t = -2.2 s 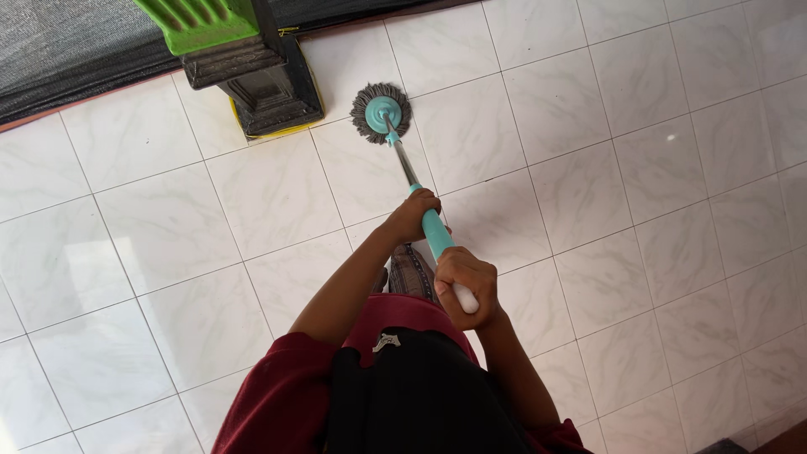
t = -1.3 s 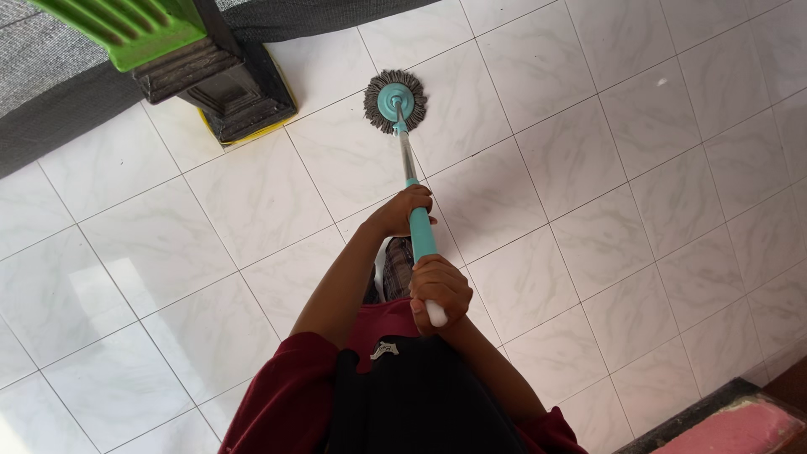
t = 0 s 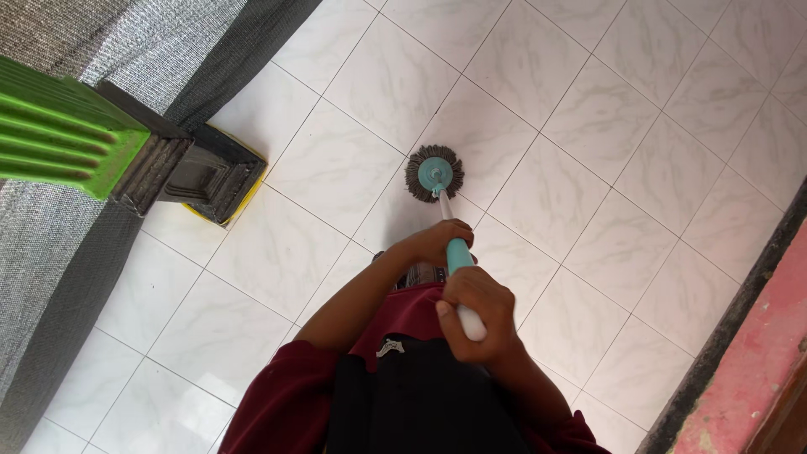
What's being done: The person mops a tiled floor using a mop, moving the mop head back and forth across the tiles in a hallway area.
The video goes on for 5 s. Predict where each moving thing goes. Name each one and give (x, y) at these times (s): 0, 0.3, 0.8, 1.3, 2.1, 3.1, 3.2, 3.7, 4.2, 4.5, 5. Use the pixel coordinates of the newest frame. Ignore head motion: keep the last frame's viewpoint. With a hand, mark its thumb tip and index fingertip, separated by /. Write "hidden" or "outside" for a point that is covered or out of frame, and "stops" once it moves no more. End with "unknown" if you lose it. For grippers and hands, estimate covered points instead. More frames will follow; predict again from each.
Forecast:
teal spin mop with gray strands: (448, 219) (432, 191) (493, 231) (571, 325) (557, 210) (544, 437) (540, 451) outside (499, 333) (492, 346) (522, 426)
left hand: (466, 265)/(463, 254) (431, 224)/(428, 215) (494, 271)/(485, 255) (562, 346)/(565, 333) (503, 241)/(517, 235) outside/(494, 434) outside/(490, 442) outside (461, 340)/(463, 334) (454, 374)/(454, 353) (459, 435)/(468, 425)
right hand: (443, 305)/(450, 307) (373, 276)/(385, 275) (495, 335)/(503, 340) (605, 414)/(608, 422) (517, 265)/(536, 263) outside outside outside outside/(480, 446) outside outside

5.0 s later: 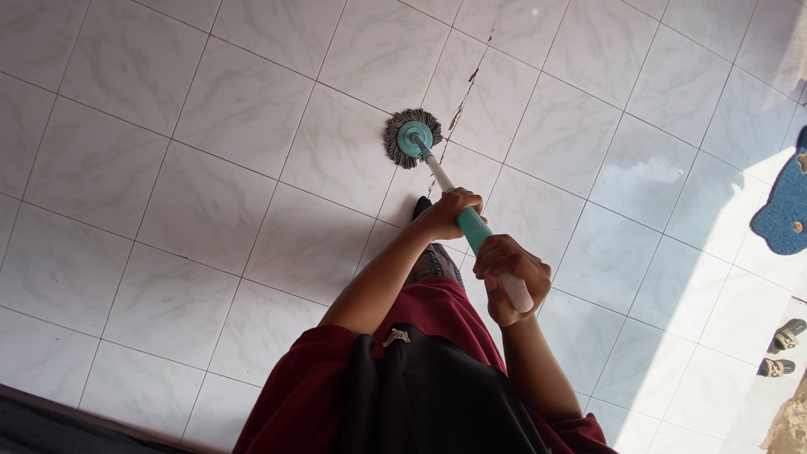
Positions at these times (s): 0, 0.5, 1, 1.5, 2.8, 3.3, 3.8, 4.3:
teal spin mop with gray strands: (449, 192) (476, 91) (475, 36) outside (528, 128) (573, 49) (565, 58) (480, 203)
left hand: (485, 223)/(474, 215) (498, 147)/(489, 139) (479, 98)/(474, 91) (461, 34)/(461, 22) (490, 183)/(496, 183) (524, 114)/(528, 105) (503, 113)/(513, 103) (414, 240)/(425, 243)
right hand: (485, 276)/(489, 277) (509, 149)/(514, 149) (473, 102)/(480, 92) outside (526, 165)/(520, 178) (543, 54)/(544, 63) (520, 69)/(528, 66) (433, 203)/(432, 211)

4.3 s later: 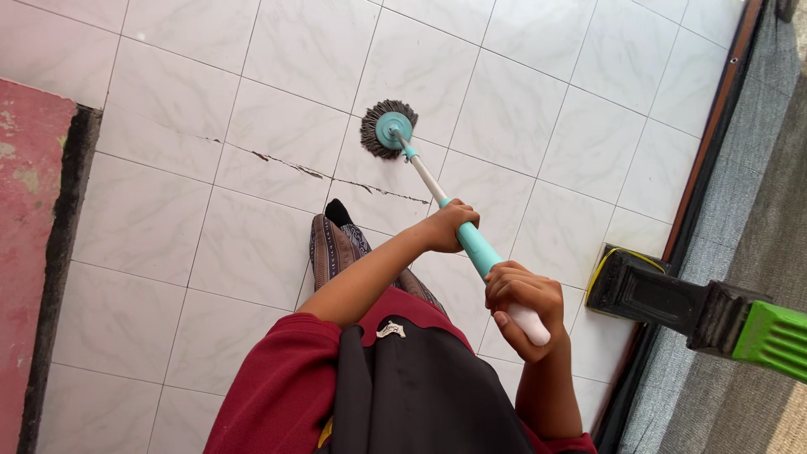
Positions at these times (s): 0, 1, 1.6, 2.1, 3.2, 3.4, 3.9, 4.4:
teal spin mop with gray strands: (445, 203) (463, 180) (409, 107) (403, 41) outside outside (373, 20) outside
left hand: (466, 242)/(470, 232) (468, 214)/(476, 206) (421, 159)/(421, 150) (418, 111)/(418, 101) outside (439, 30)/(438, 15) (399, 88)/(403, 71) (391, 52)/(398, 37)
right hand: (496, 316)/(502, 315) (537, 284)/(529, 277) (411, 195)/(416, 190) (390, 114)/(397, 110) outside outside (379, 72)/(385, 73) (359, 19)/(366, 17)

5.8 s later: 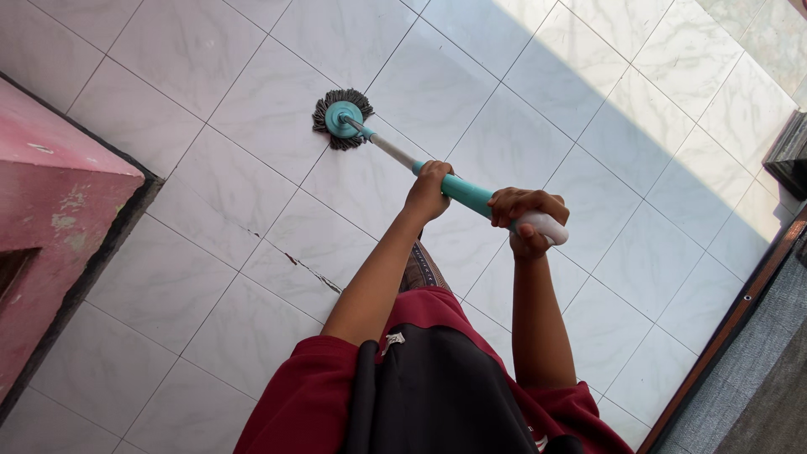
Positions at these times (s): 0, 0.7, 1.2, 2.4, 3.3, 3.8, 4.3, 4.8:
teal spin mop with gray strands: (419, 168) (351, 269) (519, 397) (409, 419) (428, 299) (437, 226) (424, 297) (440, 415)
left hand: (443, 190)/(449, 179) (368, 274)/(369, 268) (508, 396)/(516, 392) (429, 389)/(428, 382) (439, 305)/(440, 298) (435, 236)/(439, 235) (434, 304)/(429, 293) (457, 409)/(449, 394)
right hand: (524, 226)/(516, 216) (403, 375)/(397, 372) outside outside outside/(430, 429) (433, 357)/(431, 338) (411, 449)/(415, 428) outside

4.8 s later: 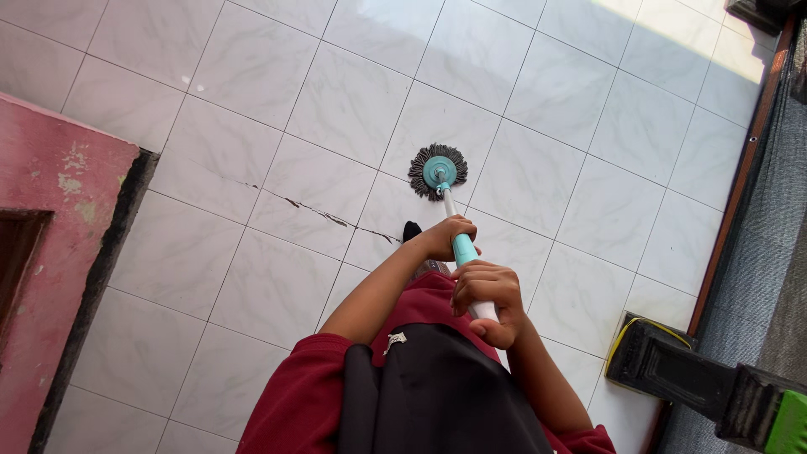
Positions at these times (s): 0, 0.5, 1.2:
teal spin mop with gray strands: (453, 218) (478, 163) (526, 77)
left hand: (478, 255)/(466, 243) (490, 219)/(477, 208) (530, 147)/(515, 138)
right hand: (468, 323)/(461, 311) (504, 256)/(493, 252) (589, 123)/(560, 141)

